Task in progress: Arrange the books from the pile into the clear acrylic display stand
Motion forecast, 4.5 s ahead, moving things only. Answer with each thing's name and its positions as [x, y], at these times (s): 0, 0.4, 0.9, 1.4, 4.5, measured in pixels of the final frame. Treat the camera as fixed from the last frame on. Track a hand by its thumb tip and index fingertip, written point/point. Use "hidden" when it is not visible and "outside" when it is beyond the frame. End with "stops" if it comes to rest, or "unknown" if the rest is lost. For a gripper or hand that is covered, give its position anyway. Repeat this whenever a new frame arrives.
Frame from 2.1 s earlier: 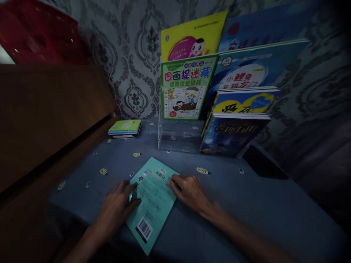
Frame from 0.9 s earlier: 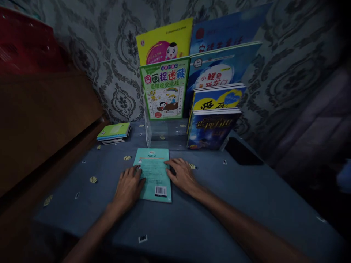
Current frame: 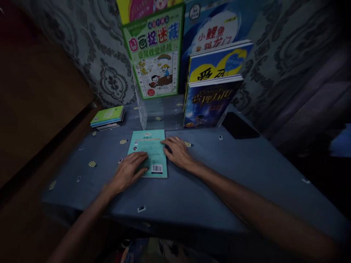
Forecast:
teal Journey to the West paperback: [148, 152] [146, 154] [143, 159] [143, 159] [145, 168]
left hand: [145, 166]/[147, 155] [129, 156]/[129, 147] [125, 157]/[127, 154] [123, 159]/[124, 152] [133, 151]/[137, 145]
right hand: [164, 148]/[159, 143] [161, 152]/[158, 147] [159, 155]/[155, 149] [159, 155]/[154, 149] [149, 153]/[143, 151]

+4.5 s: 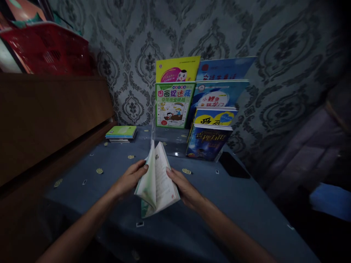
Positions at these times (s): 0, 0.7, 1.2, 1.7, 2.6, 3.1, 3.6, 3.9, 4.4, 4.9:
teal Journey to the West paperback: [156, 180] [155, 179] [154, 179] [136, 191] [132, 181] stops
left hand: [150, 164]/[150, 161] [141, 164]/[143, 167] unknown
right hand: [164, 167]/[156, 166] [165, 176]/[162, 171] [164, 174]/[158, 172] [158, 166]/[157, 164] [163, 163]/[155, 166] [163, 165]/[155, 167] [156, 172]/[157, 165] [156, 164]/[158, 161] [156, 168]/[152, 167] [154, 172]/[150, 170]

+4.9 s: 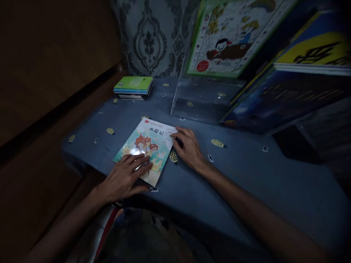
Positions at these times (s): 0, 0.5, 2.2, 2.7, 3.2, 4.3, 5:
teal Journey to the West paperback: [147, 148] [147, 150] [191, 141] [198, 146] [201, 145] [153, 151] [154, 152]
left hand: [149, 184]/[153, 165] [135, 137]/[135, 128] [171, 111]/[178, 117] unknown
right hand: [173, 139]/[168, 137] [162, 161]/[161, 147] [236, 117]/[210, 118] [230, 118]/[207, 114] [240, 118]/[209, 115] [185, 141]/[180, 143] [184, 140]/[179, 144]

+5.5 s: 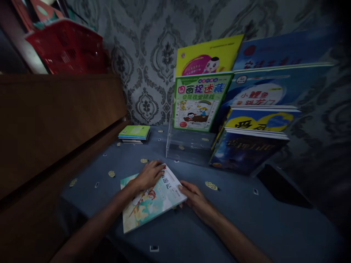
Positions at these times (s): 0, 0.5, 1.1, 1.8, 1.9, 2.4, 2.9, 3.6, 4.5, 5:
teal Journey to the West paperback: [153, 196] [150, 189] [161, 192] [163, 193] [163, 193] [162, 193] [162, 193] [162, 194] [162, 196] [166, 189]
left hand: [164, 172]/[167, 167] [180, 223]/[182, 195] [141, 191]/[147, 183] [142, 190]/[148, 183] [142, 190]/[148, 183] [142, 190]/[148, 183] [142, 190]/[148, 183] [142, 190]/[149, 184] [162, 165]/[157, 172] [164, 156]/[160, 162]

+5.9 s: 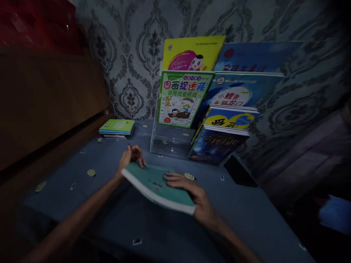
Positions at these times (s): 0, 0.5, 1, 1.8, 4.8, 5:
teal Journey to the West paperback: [158, 187] [149, 202] stops
left hand: [130, 143]/[139, 158] [146, 186]/[150, 181] [163, 177]/[169, 170] [159, 224]/[172, 219] unknown
right hand: [175, 196]/[167, 186] [172, 219]/[153, 215] [175, 201]/[165, 191] [181, 196]/[169, 192] [179, 196]/[168, 196] [179, 196]/[169, 197]

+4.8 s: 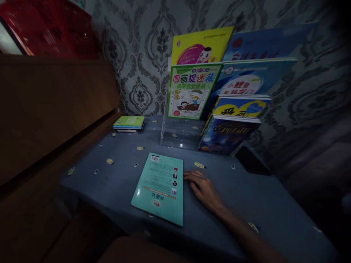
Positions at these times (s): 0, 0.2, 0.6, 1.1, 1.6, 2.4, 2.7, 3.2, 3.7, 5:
teal Journey to the West paperback: [161, 186] [161, 186] [161, 184] [167, 194] [159, 182] [159, 176] [159, 175] [158, 180] [156, 171] [158, 178]
right hand: [191, 181]/[180, 180] [190, 180]/[181, 181] [186, 180]/[180, 176] [193, 198]/[186, 181] [181, 206]/[175, 199] [202, 191]/[194, 185] [197, 190]/[189, 179] [180, 194]/[175, 182] [173, 176]/[168, 169] [175, 187]/[170, 175]

